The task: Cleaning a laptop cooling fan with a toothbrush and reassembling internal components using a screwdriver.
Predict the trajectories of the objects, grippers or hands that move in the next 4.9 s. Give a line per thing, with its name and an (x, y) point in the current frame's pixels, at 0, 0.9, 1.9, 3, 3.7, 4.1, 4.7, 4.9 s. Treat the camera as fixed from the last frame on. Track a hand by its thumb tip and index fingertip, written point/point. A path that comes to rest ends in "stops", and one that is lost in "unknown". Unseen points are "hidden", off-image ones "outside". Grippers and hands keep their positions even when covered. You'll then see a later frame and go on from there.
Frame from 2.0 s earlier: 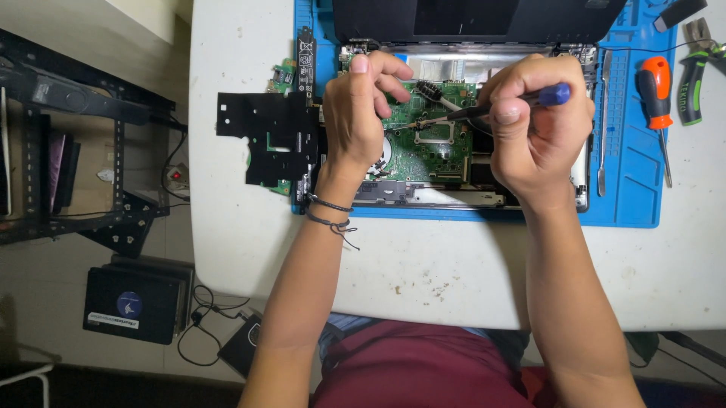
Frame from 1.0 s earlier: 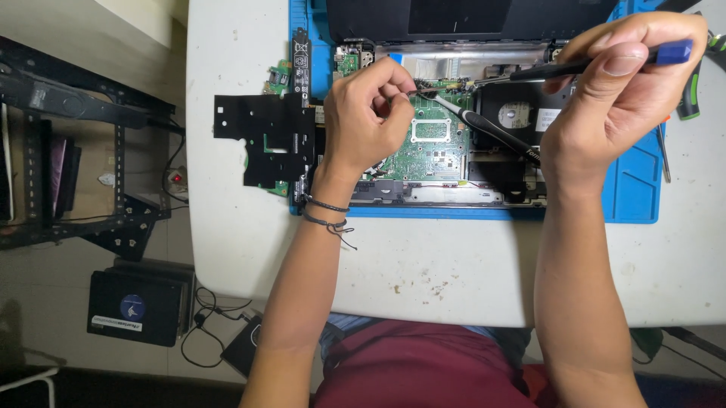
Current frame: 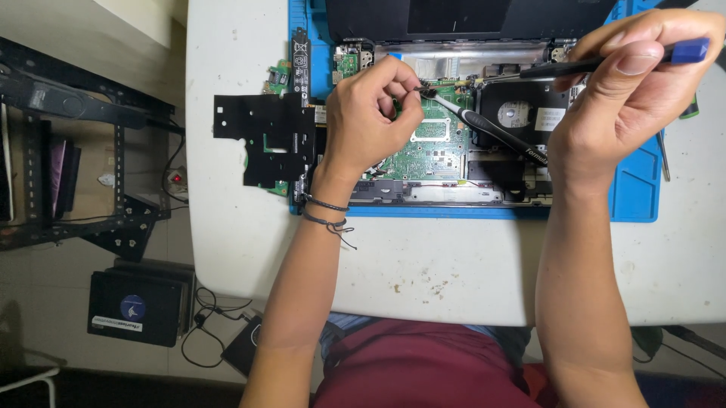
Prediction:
black precision screwdriver with blue cap: (544, 70) (501, 98) (455, 114) (392, 71) (391, 71) (389, 64) (384, 66) (391, 51)
left hand: (410, 98)/(411, 96) (385, 90)/(404, 69) (390, 88)/(402, 97) (373, 81)/(397, 100) (390, 98)/(408, 85) (391, 88)/(394, 40) (374, 78)/(397, 77) (381, 84)/(394, 71)
right hand: (647, 46)/(634, 47) (573, 77)/(560, 68) (481, 109)/(478, 97) (388, 68)/(390, 36) (389, 49)/(381, 24) (397, 48)/(377, 13) (386, 50)/(372, 8) (383, 50)/(385, 11)

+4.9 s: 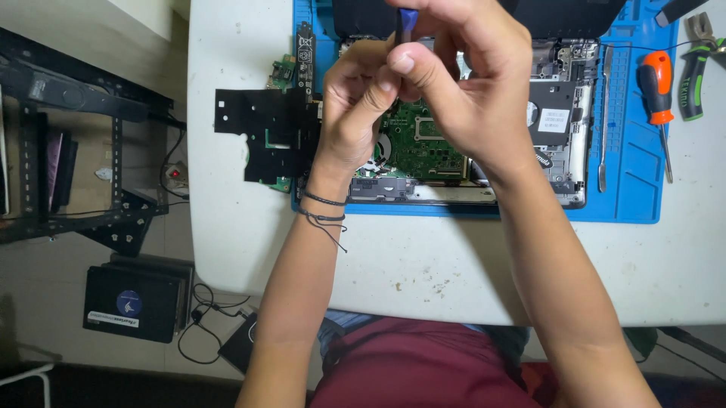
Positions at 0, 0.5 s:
right hand: (394, 44)/(397, 4) (402, 43)/(392, 25)

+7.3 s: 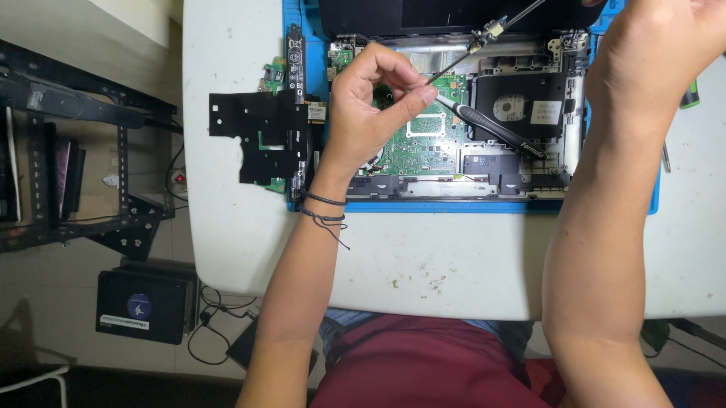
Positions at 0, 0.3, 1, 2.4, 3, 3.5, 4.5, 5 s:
black precision screwdriver with blue cap: hidden hidden (532, 13) (365, 119) hidden hidden hidden hidden
left hand: (432, 90)/(412, 83) (432, 93)/(415, 90) (381, 73)/(405, 71) (331, 57)/(382, 62) (331, 55)/(379, 63) (357, 58)/(379, 83) (363, 53)/(398, 96) (368, 60)/(388, 98)

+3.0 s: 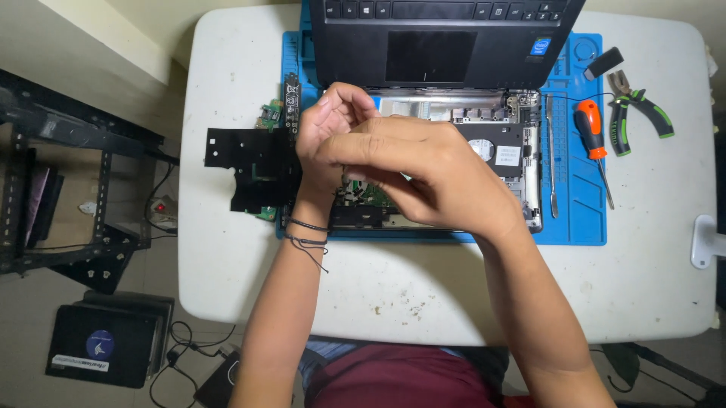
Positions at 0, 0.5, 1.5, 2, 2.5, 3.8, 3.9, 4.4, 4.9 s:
black precision screwdriver with blue cap: hidden hidden hidden hidden (403, 133) (459, 118) (462, 127) (456, 144) (451, 135)
left hand: (327, 101)/(368, 109) (349, 104)/(368, 125) (355, 101)/(384, 137) (359, 106)/(375, 138) (369, 111)/(394, 129) (409, 146)/(419, 139) (408, 145)/(418, 140) (410, 147)/(422, 146) (405, 139)/(420, 135)
right hand: (349, 165)/(327, 158) (346, 147)/(331, 138) (317, 175)/(288, 175) (327, 158)/(304, 158) (417, 96)/(416, 77) (489, 105)/(485, 100) (493, 122)/(480, 114) (478, 150)/(469, 148) (482, 137)/(464, 130)

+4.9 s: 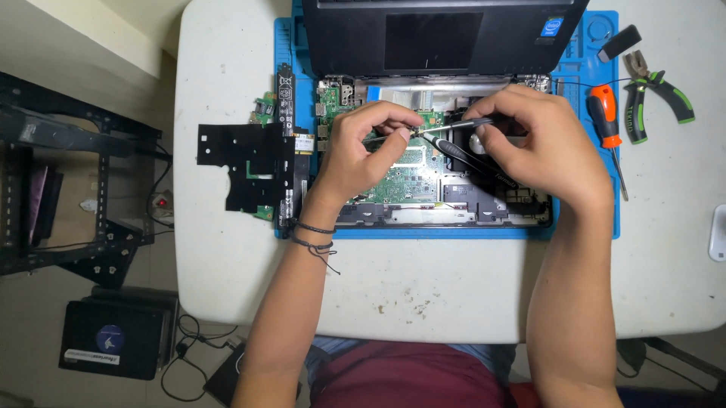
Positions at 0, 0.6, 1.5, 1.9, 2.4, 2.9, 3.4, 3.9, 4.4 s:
black precision screwdriver with blue cap: (456, 126) (461, 135) (462, 136) (455, 134) (458, 128) (495, 92) (440, 132) (438, 136) (434, 138)
left hand: (406, 132)/(422, 127) (407, 134)/(417, 130) (408, 134)/(412, 122) (409, 130)/(413, 120) (396, 121)/(406, 118) (374, 122)/(405, 112) (330, 110)/(389, 102) (341, 105)/(402, 112) (333, 100)/(401, 110)
right hand: (489, 128)/(469, 120) (455, 162)/(462, 133) (495, 150)/(486, 135) (473, 144)/(467, 134) (478, 135)/(474, 126) (521, 106)/(514, 98) (463, 132)/(454, 123) (453, 138)/(452, 124) (362, 206)/(366, 187)

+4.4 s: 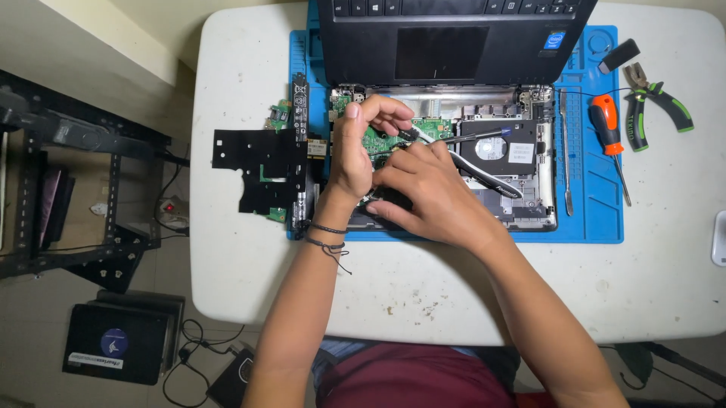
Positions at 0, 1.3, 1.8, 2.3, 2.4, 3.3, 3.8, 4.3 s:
right hand: (373, 208)/(377, 190) (369, 200)/(377, 204) (376, 202)/(374, 208) (384, 202)/(379, 208) (384, 202)/(377, 208) (385, 200)/(380, 208) (390, 191)/(378, 194) (382, 201)/(380, 197)

